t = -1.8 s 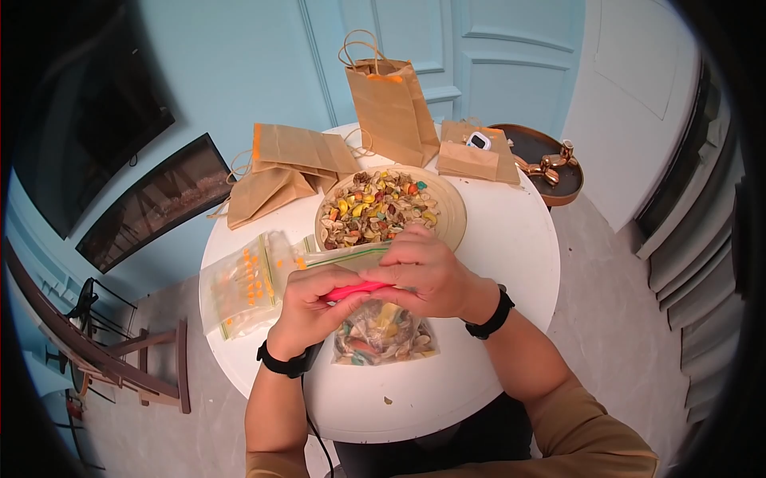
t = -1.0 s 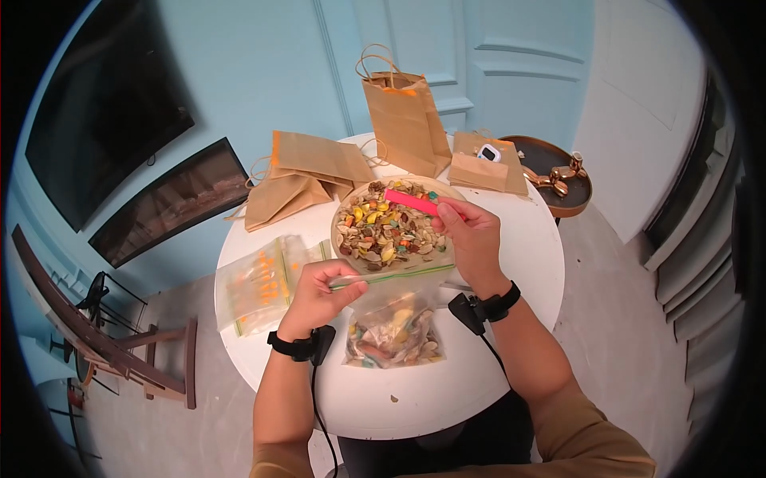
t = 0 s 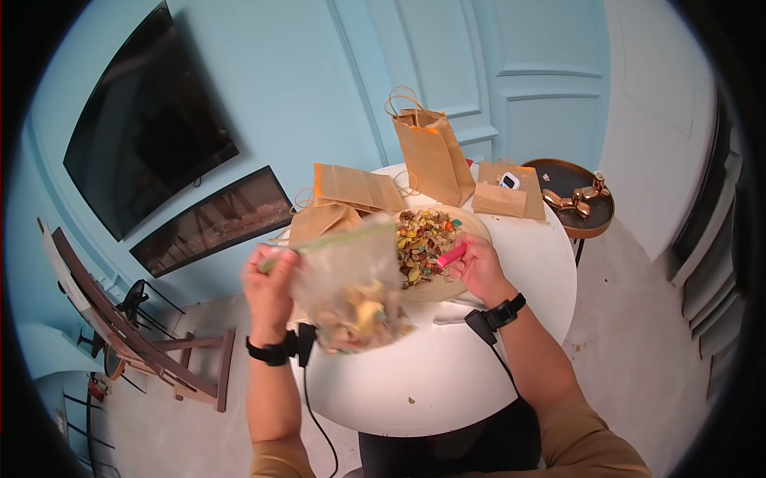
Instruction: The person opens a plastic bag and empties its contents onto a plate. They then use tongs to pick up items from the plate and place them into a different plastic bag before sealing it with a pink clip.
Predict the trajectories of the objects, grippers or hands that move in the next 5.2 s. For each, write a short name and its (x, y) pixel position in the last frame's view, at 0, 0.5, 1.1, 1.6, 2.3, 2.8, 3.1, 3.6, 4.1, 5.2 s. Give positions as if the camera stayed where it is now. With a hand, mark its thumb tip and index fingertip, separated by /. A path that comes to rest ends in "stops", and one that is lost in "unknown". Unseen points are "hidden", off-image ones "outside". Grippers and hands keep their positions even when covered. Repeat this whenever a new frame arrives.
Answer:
pink clip: (452, 255) (451, 255) (466, 236) (524, 236) (516, 234) stops
filled clear zip bag with green seal: (351, 290) (296, 224) (308, 243) stops
clear zip bag with orange dots: (313, 295) (313, 295) (313, 295) (326, 298) (331, 307) (415, 335) (406, 329) (374, 329) (366, 332) (430, 316)
left hand: (292, 253)/(286, 259) (266, 194)/(266, 197) (293, 257)/(281, 251) (323, 318)/(317, 312) (266, 284)/(268, 291) (376, 332)/(374, 332) (425, 339)/(420, 337) (430, 329)/(423, 324) (407, 320)/(402, 309) (377, 319)/(366, 318)
right hand: (464, 258)/(459, 249) (465, 257)/(459, 249) (485, 239)/(481, 233) (524, 232)/(520, 234) (518, 226)/(515, 228) (434, 259)/(436, 281) (416, 284)/(423, 303) (416, 300)/(415, 301) (415, 304)/(425, 315) (418, 298)/(429, 292)

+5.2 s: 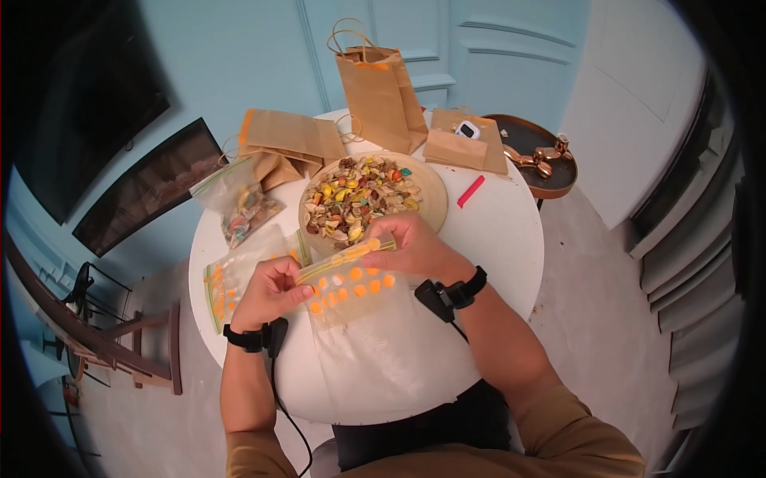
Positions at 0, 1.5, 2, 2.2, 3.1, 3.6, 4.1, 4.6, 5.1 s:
clear zip bag with orange dots: (373, 325) (336, 306) (322, 317) (345, 299) (351, 292) (357, 299) (363, 314) (363, 312) (371, 320)
metal tongs: hidden (402, 303) (414, 293) (412, 228) (357, 219) (382, 197) (405, 213) (394, 224) (395, 223)
left hand: (312, 290)/(298, 289) (276, 280)/(276, 280) (252, 287)/(255, 284) (282, 281)/(277, 280) (316, 284)/(299, 278) (322, 300)/(327, 292) (339, 308)/(336, 295) (335, 306)/(331, 301) (334, 306)/(321, 299)
right hand: (361, 263)/(374, 255) (428, 304)/(430, 285) (425, 288)/(430, 275) (418, 226)/(410, 223) (378, 261)/(379, 232) (394, 228)/(398, 206) (413, 226)/(428, 210) (407, 228)/(423, 213) (411, 228)/(431, 222)

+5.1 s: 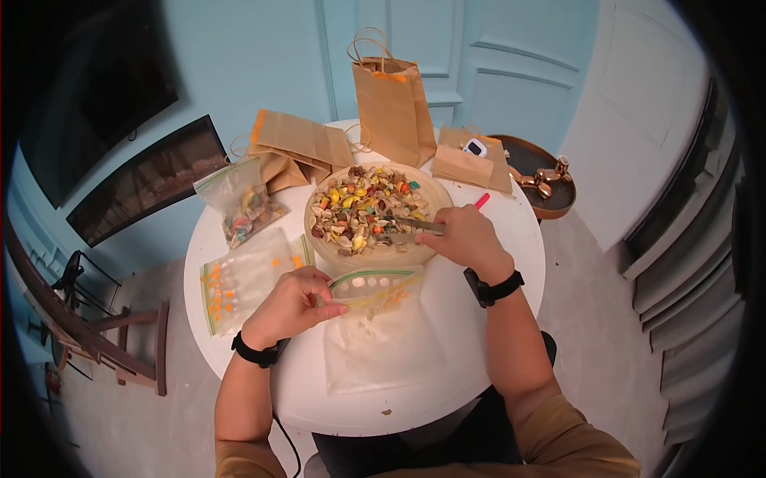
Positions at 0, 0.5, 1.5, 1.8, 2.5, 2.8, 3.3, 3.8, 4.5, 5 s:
metal tongs: (415, 228) (415, 229) (418, 223) (421, 226) (405, 227) (398, 267) (397, 221) (390, 239) (397, 231) (395, 232)
right hand: (421, 238)/(441, 233) (422, 240)/(445, 237) (429, 234)/(454, 237) (430, 237)/(452, 237) (427, 237)/(443, 241) (422, 267)/(440, 263) (410, 235)/(429, 236) (397, 249)/(421, 246) (406, 241)/(428, 240) (407, 243)/(430, 241)

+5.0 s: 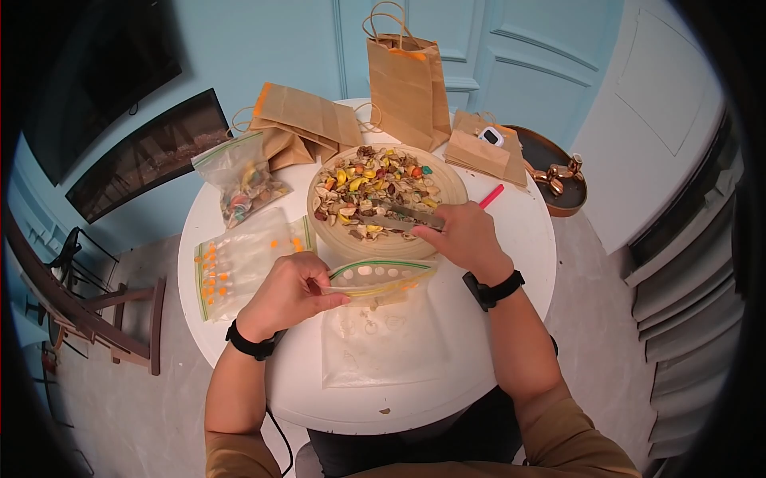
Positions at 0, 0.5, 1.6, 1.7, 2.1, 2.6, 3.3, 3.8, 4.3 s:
metal tongs: (405, 220) (412, 213) (438, 203) (436, 205) (419, 224) (420, 221) (422, 224) (420, 251) (452, 192)
right hand: (417, 232)/(442, 231) (423, 225)/(442, 224) (447, 217)/(468, 223) (447, 218)/(469, 225) (428, 235)/(455, 236) (428, 231)/(452, 231) (445, 233)/(459, 239) (445, 256)/(462, 254) (462, 202)/(484, 222)

